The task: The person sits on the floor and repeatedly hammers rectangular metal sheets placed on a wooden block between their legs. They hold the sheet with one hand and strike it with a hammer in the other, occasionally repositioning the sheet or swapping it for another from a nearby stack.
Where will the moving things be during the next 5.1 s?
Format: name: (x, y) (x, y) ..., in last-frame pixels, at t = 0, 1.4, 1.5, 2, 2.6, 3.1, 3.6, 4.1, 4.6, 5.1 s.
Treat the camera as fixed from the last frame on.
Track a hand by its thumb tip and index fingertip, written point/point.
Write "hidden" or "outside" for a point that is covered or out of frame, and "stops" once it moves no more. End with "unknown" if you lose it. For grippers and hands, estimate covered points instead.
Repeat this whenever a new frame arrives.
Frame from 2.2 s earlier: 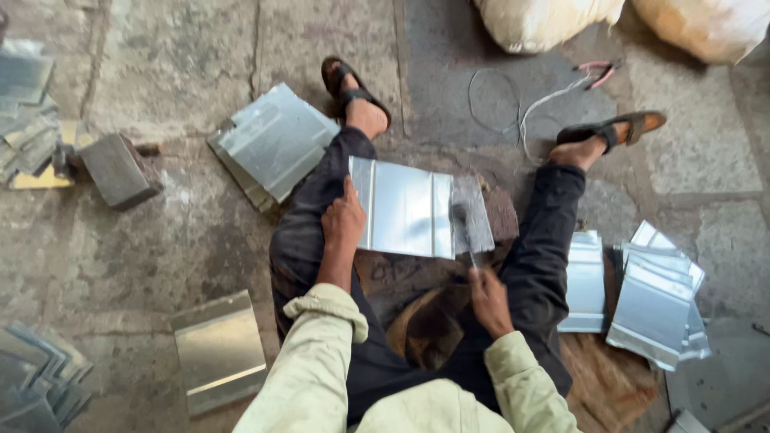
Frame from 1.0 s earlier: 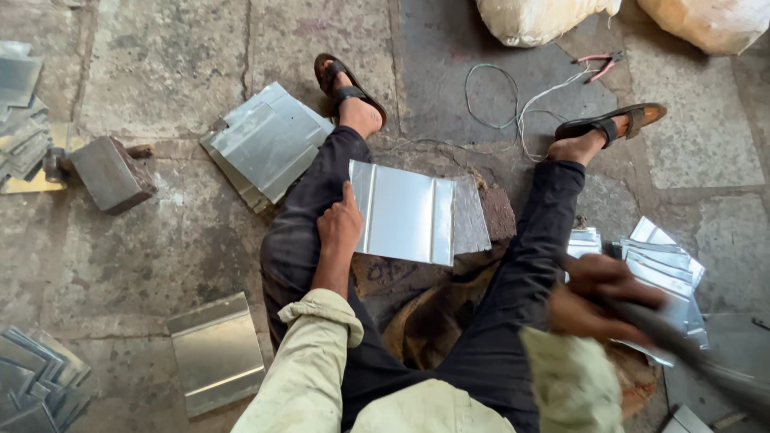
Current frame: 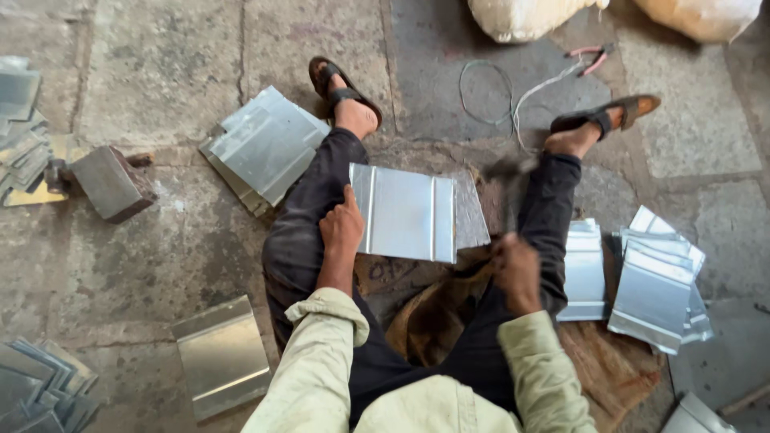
ball-peen hammer: (510, 204) (525, 221) (487, 228) (544, 242) (581, 272) (622, 244) (513, 234) (477, 260) (549, 256) (516, 238)
right hand: (510, 237)/(497, 255) (514, 251)/(499, 252) (487, 249)/(492, 250) (524, 265)/(507, 265) (537, 285)/(525, 273) (565, 292)/(539, 285) (515, 284)/(505, 294) (496, 299)/(490, 312) (535, 301)/(512, 306) (508, 280)/(496, 296)

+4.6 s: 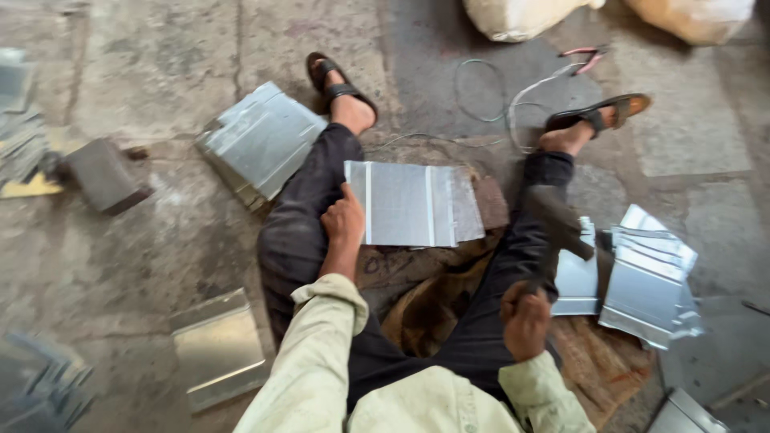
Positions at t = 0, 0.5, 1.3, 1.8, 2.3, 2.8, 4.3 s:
ball-peen hammer: (549, 250) (516, 233) (490, 246) (504, 254) (492, 245) (499, 248) (663, 352)
ridged rectangular metal sheet: (401, 204) (405, 208) (403, 195) (392, 187) (421, 209) (415, 183) (413, 175)
left hand: (352, 199)/(343, 185) (355, 202)/(347, 186) (355, 199)/(343, 183) (357, 203)/(330, 181) (393, 201)/(359, 181) (390, 169)/(370, 166) (387, 166)/(368, 164)
right hand: (534, 294)/(512, 299) (508, 274)/(495, 289) (496, 285)/(486, 305) (510, 283)/(494, 301) (496, 283)/(488, 301) (499, 290)/(490, 305) (585, 293)/(567, 287)

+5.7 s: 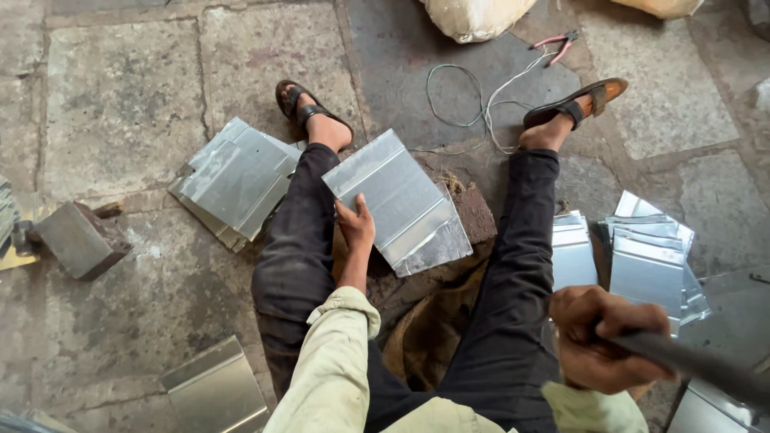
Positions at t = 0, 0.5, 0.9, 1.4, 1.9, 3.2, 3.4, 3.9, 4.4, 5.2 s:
ball-peen hammer: (704, 364) (542, 218) (504, 245) (492, 227) (470, 240) (494, 242) (701, 296) (499, 223) (457, 242) (486, 221)
ridged rectangular metal sheet: (387, 197) (384, 199) (383, 197) (380, 194) (387, 206) (381, 221) (381, 216) (381, 212) (379, 217) (387, 226)
left hand: (360, 194)/(337, 192) (357, 197)/(335, 197) (355, 199)/(335, 199) (349, 202)/(325, 202) (367, 231)/(346, 225) (356, 226)/(327, 224) (355, 224)/(326, 220) (355, 222)/(324, 218) (352, 225)/(324, 222) (359, 233)/(328, 228)
right hand: (655, 356)/(599, 306) (545, 284)/(524, 283) (485, 280)/(482, 288) (487, 256)/(485, 268) (486, 270)/(473, 290) (493, 283)/(482, 294) (636, 323)/(593, 297) (502, 273)/(493, 288) (477, 270)/(474, 278) (492, 261)/(491, 274)

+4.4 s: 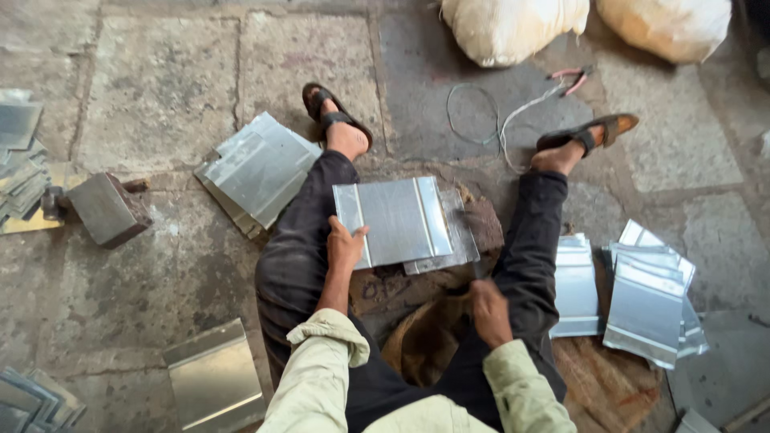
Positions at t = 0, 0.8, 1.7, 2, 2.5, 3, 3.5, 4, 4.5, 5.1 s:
ball-peen hammer: (466, 253) (495, 236) (620, 231) (472, 234) (587, 256) (522, 204) (562, 204) (498, 228) (494, 254) (605, 305)
ridged rectangular metal sheet: (392, 223) (399, 232) (398, 233) (399, 234) (399, 242) (402, 240) (402, 237) (398, 230) (398, 230) (393, 235)
left hand: (366, 227)/(340, 222) (372, 236)/(342, 228) (368, 245)/(339, 229) (367, 246)/(336, 228) (372, 249)/(342, 230) (372, 249)/(341, 232) (372, 246)/(342, 231) (372, 240)/(339, 226) (371, 244)/(341, 233) (366, 244)/(337, 233)
right hand: (482, 281)/(478, 290) (498, 274)/(495, 287) (589, 284)/(556, 281) (477, 268)/(476, 275) (546, 271)/(522, 266) (521, 247)/(499, 260) (563, 257)/(533, 267) (507, 269)/(498, 283) (497, 289)/(490, 296) (587, 329)/(579, 297)

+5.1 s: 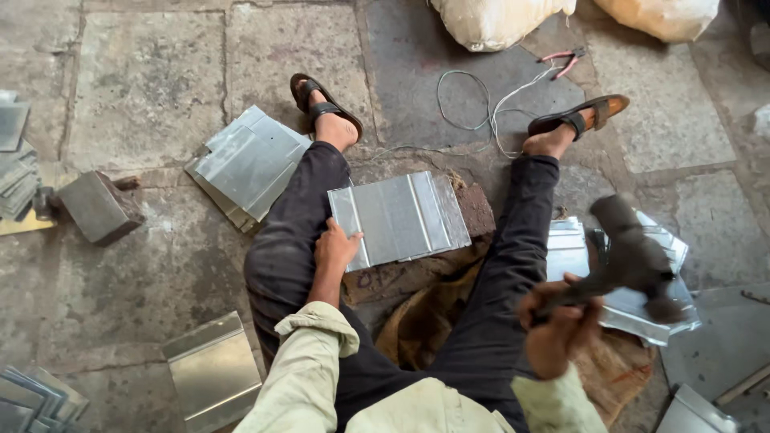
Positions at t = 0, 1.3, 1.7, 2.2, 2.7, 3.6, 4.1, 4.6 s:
ball-peen hammer: (599, 283) (472, 237) (478, 244) (485, 247) (481, 243) (468, 241) (467, 239) (456, 236)
ridged rectangular metal sheet: (389, 220) (385, 209) (385, 209) (414, 215) (402, 217) (394, 193) stops
left hand: (362, 232)/(333, 222) (354, 229)/(331, 217) (336, 213)/(330, 212) (389, 262)/(404, 253) (368, 229)/(343, 217) (381, 202)/(350, 193) stops
right hand: (582, 307)/(573, 275) (477, 265)/(481, 244) (480, 272)/(486, 255) (498, 269)/(490, 255) (488, 269)/(487, 255) (469, 279)/(477, 253) (471, 273)/(476, 252) (463, 271)/(466, 250)

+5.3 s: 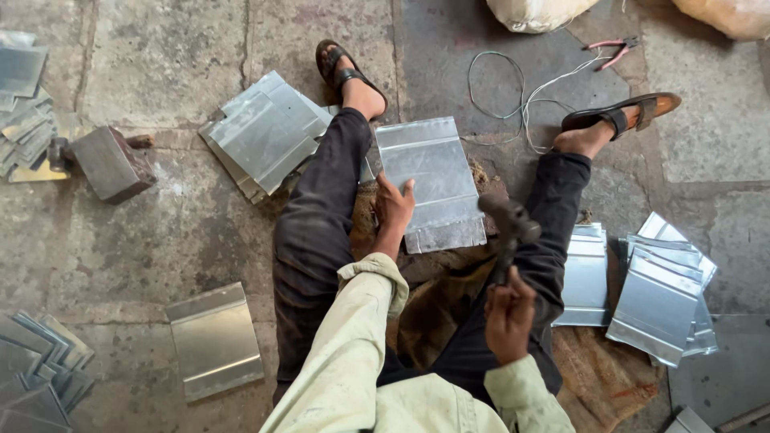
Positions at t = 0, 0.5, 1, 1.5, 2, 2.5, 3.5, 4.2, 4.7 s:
ball-peen hammer: (505, 250) (462, 245) (475, 235) (447, 248) (455, 242) (486, 249) (497, 253) (492, 255) (528, 207)
ridged rectangular metal sheet: (428, 174) (427, 174) (429, 167) (430, 171) (434, 171) (430, 182) (409, 192) (412, 205) (412, 214)
left hand: (410, 182)/(382, 172) (411, 181)/(382, 171) (412, 178)/(382, 168) (412, 181)/(385, 171) (404, 179)/(387, 169) (400, 187)/(383, 172) (380, 228)/(372, 227) (388, 199)/(349, 165) (392, 219)/(371, 176)
right hand: (501, 291)/(511, 270) (472, 278)/(473, 256) (479, 277)/(484, 256) (457, 281)/(460, 257) (465, 284)/(468, 263) (488, 281)/(491, 265) (498, 287)/(503, 269) (493, 286)/(502, 266) (513, 246)/(530, 229)

